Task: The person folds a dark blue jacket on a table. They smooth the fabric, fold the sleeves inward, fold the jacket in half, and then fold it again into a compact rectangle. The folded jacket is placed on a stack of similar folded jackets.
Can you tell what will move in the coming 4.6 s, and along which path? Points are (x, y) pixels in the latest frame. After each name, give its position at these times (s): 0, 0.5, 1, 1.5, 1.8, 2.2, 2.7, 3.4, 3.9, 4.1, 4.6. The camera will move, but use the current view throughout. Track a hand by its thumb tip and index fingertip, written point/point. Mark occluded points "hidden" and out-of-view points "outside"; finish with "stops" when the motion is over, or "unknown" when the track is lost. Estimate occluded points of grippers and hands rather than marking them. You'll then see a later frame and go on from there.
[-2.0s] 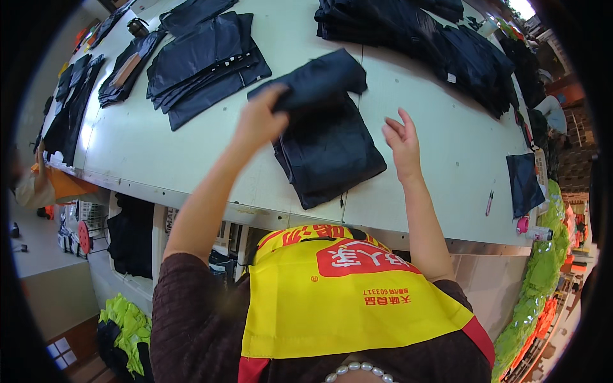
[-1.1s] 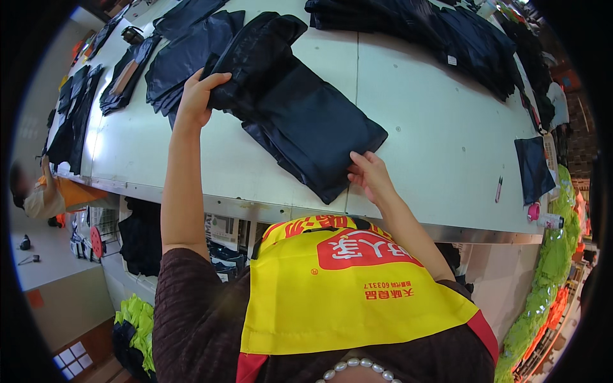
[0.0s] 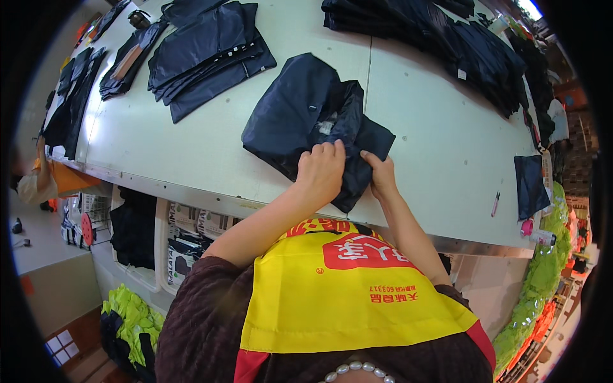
dark blue jacket: (316, 126) (316, 130) (321, 132) (342, 140) (342, 142) (339, 142) (359, 150) (371, 159) (376, 167) (377, 161) (376, 168)
left hand: (332, 169)/(337, 143) (324, 187)/(335, 153) (307, 194)/(334, 153) (323, 193)/(343, 157) (298, 186)/(313, 162) (308, 163)/(319, 151) (343, 162)/(341, 151) (363, 190)/(362, 178) (365, 178)/(368, 171) (365, 181)/(366, 177) (256, 34)/(247, 32)
right hand: (363, 151)/(363, 147) (371, 146)/(396, 135) (378, 140)/(387, 125) (330, 136)/(363, 90) (333, 141)/(372, 100) (339, 138)/(367, 114) (358, 142)/(364, 130) (391, 171)/(388, 142) (365, 190)/(384, 153) (371, 182)/(381, 154) (375, 180)/(386, 150)

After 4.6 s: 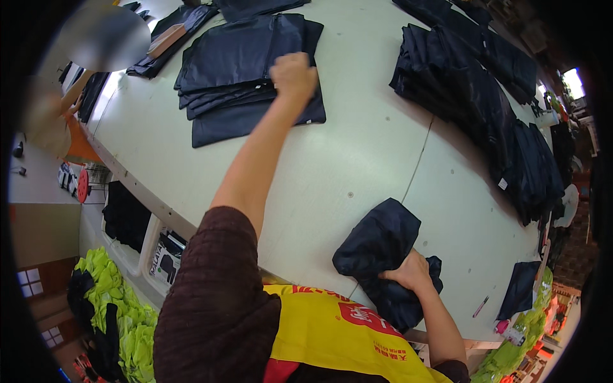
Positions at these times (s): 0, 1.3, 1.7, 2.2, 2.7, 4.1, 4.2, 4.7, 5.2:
dark blue jacket: (388, 263) (423, 290) (380, 286) (393, 282) (394, 269) (388, 265) (388, 255) (400, 274) (399, 259)
dark blue zippered pouch: (244, 53) (348, 206) (352, 183) (350, 204) (385, 190) (401, 197) (402, 194) (411, 219) (407, 207)
left hand: (311, 68)/(301, 62) (351, 257)/(352, 250) (352, 231)/(352, 229) (377, 269)/(379, 266) (377, 291)/(359, 233) (348, 288)/(357, 265) (350, 277)/(353, 254) (374, 281)/(383, 253) (359, 284)/(361, 270)
right hand: (382, 277)/(402, 246) (418, 302)/(436, 276) (383, 308)/(400, 283) (385, 272)/(403, 263) (397, 248)/(407, 241) (427, 234)/(424, 220) (421, 235)/(416, 228) (375, 296)/(404, 272) (378, 264)/(383, 249)

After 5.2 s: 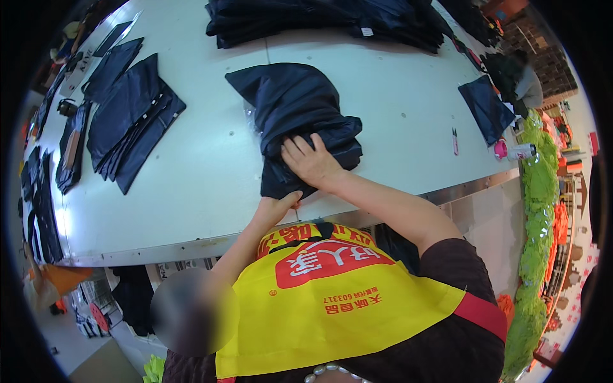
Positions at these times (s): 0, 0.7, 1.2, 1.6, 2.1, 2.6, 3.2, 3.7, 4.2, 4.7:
dark blue jacket: (311, 148) (335, 142) (340, 119) (346, 122) hidden hidden hidden hidden hidden hidden
dark blue zippered pouch: (292, 110) (284, 109) (288, 115) (283, 111) (280, 112) (273, 108) (269, 111) (256, 127) (308, 140) (308, 149)
left hand: (297, 195)/(293, 184) (310, 148)/(302, 147) (291, 134)/(296, 120) (332, 112)/(331, 110) (317, 110)/(313, 107) (319, 107)/(311, 104) (315, 114)/(309, 116) (306, 128)/(303, 125) (277, 184)/(264, 146) (268, 169)/(261, 137)
right hand: (295, 165)/(285, 150) (292, 164)/(285, 156) (343, 142)/(324, 117) (330, 142)/(327, 128) (309, 150)/(297, 129) (282, 128)/(285, 110) (271, 127)/(276, 108) (260, 136)/(267, 113) (288, 179)/(294, 148) (335, 216)/(322, 200)

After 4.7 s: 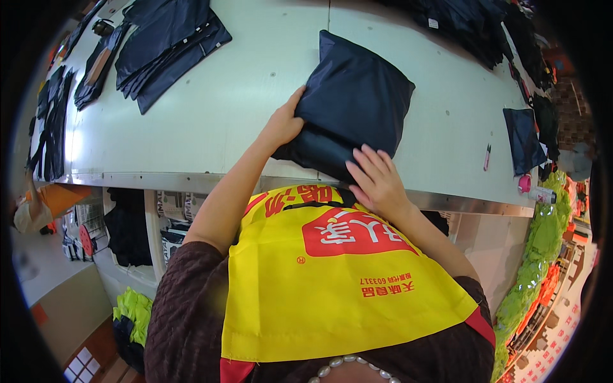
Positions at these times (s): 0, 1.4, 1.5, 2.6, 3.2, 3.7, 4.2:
left hand: (301, 119)/(304, 86) (314, 160)/(308, 150) (316, 160)/(309, 150) (370, 161)/(368, 156) (357, 144)/(359, 140) (369, 150)/(369, 145) (365, 149)/(365, 145)
right hand: (358, 186)/(351, 165) (351, 149)/(325, 141) (352, 149)/(325, 142) (361, 129)/(349, 96) (388, 146)/(393, 129) (397, 157)/(403, 164) (405, 154)/(403, 165)

